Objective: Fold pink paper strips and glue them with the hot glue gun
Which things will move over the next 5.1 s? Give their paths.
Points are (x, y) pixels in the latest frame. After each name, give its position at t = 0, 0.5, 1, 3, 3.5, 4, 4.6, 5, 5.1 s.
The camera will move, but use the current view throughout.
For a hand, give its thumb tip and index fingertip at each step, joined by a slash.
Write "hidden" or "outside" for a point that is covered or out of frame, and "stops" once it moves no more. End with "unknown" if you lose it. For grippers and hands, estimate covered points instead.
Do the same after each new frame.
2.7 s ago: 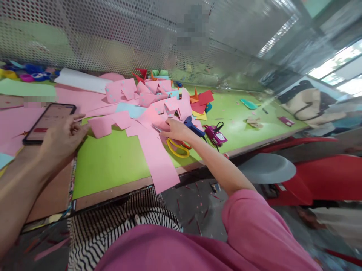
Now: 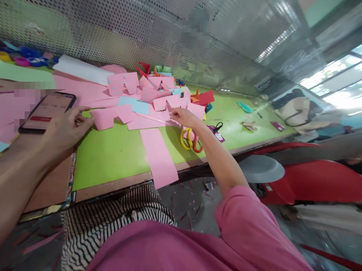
blue hot glue gun: (198, 129) (198, 129) (198, 129) (214, 96) (122, 102) (117, 114) (121, 118) stops
left hand: (95, 119)/(91, 109) (93, 114)/(90, 105) (131, 150)/(127, 146) (116, 137)/(115, 135) (75, 106)/(71, 103) (90, 123)/(96, 122) (99, 122)/(99, 124) stops
right hand: (173, 117)/(172, 120) (125, 120)/(126, 122) (126, 149)/(127, 152) (196, 115)/(199, 117) (122, 115)/(128, 115) (112, 125)/(117, 127) (116, 127)/(122, 131) stops

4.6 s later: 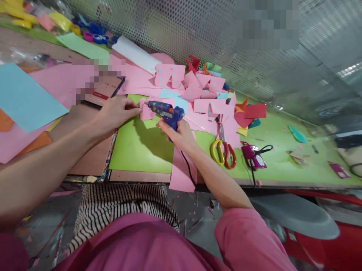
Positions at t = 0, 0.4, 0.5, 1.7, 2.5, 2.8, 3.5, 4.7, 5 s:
blue hot glue gun: (169, 114) (167, 113) (166, 113) (165, 113) (165, 114) (166, 114) (165, 114) (192, 137) (190, 134)
left hand: (141, 111)/(139, 113) (143, 110)/(139, 114) (143, 111)/(139, 114) (141, 111)/(138, 115) (142, 112)/(139, 115) (142, 111)/(139, 115) (142, 111)/(139, 115) (138, 99)/(140, 114) (130, 102)/(133, 106)
right hand: (158, 121)/(161, 126) (157, 120)/(161, 127) (156, 120)/(161, 127) (157, 118)/(162, 127) (155, 119)/(160, 126) (156, 120)/(160, 124) (155, 120)/(158, 123) (192, 145)/(195, 137) (170, 127)/(169, 127)

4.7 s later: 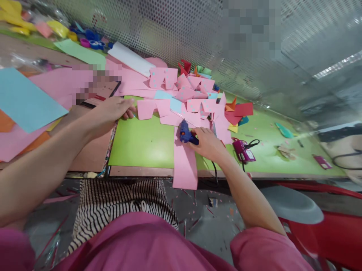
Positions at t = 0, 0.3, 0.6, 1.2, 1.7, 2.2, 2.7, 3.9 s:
blue hot glue gun: (186, 133) (183, 130) (178, 124) (178, 124) (178, 124) (178, 124) (178, 124) (188, 135)
pink paper glasses cutout: (154, 108) (154, 108) (154, 108) (154, 108) (145, 109) (145, 110) (153, 106) (155, 108)
left hand: (135, 99)/(137, 113) (127, 103)/(130, 106) (124, 100)/(126, 102) (127, 103)/(130, 104) (141, 108)/(139, 110) (141, 108)/(140, 112) (140, 108)/(139, 115) (142, 100)/(138, 97)
right hand: (186, 142)/(189, 134) (165, 125)/(164, 125) (139, 114)/(134, 115) (140, 113)/(137, 115) (146, 100)/(146, 102) (143, 100)/(145, 101) (150, 113)/(140, 104) (191, 143)/(187, 131)

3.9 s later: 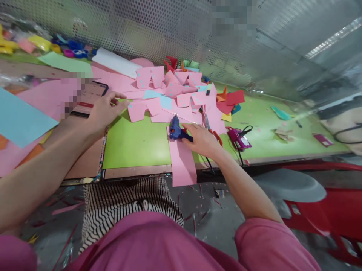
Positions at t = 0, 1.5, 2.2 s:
blue hot glue gun: (177, 130) (155, 110) (149, 114)
left hand: (129, 102)/(126, 100) (132, 114)/(130, 119) (130, 114)/(130, 117)
right hand: (184, 138)/(179, 126) (152, 118)/(151, 122) (150, 118)/(150, 125)

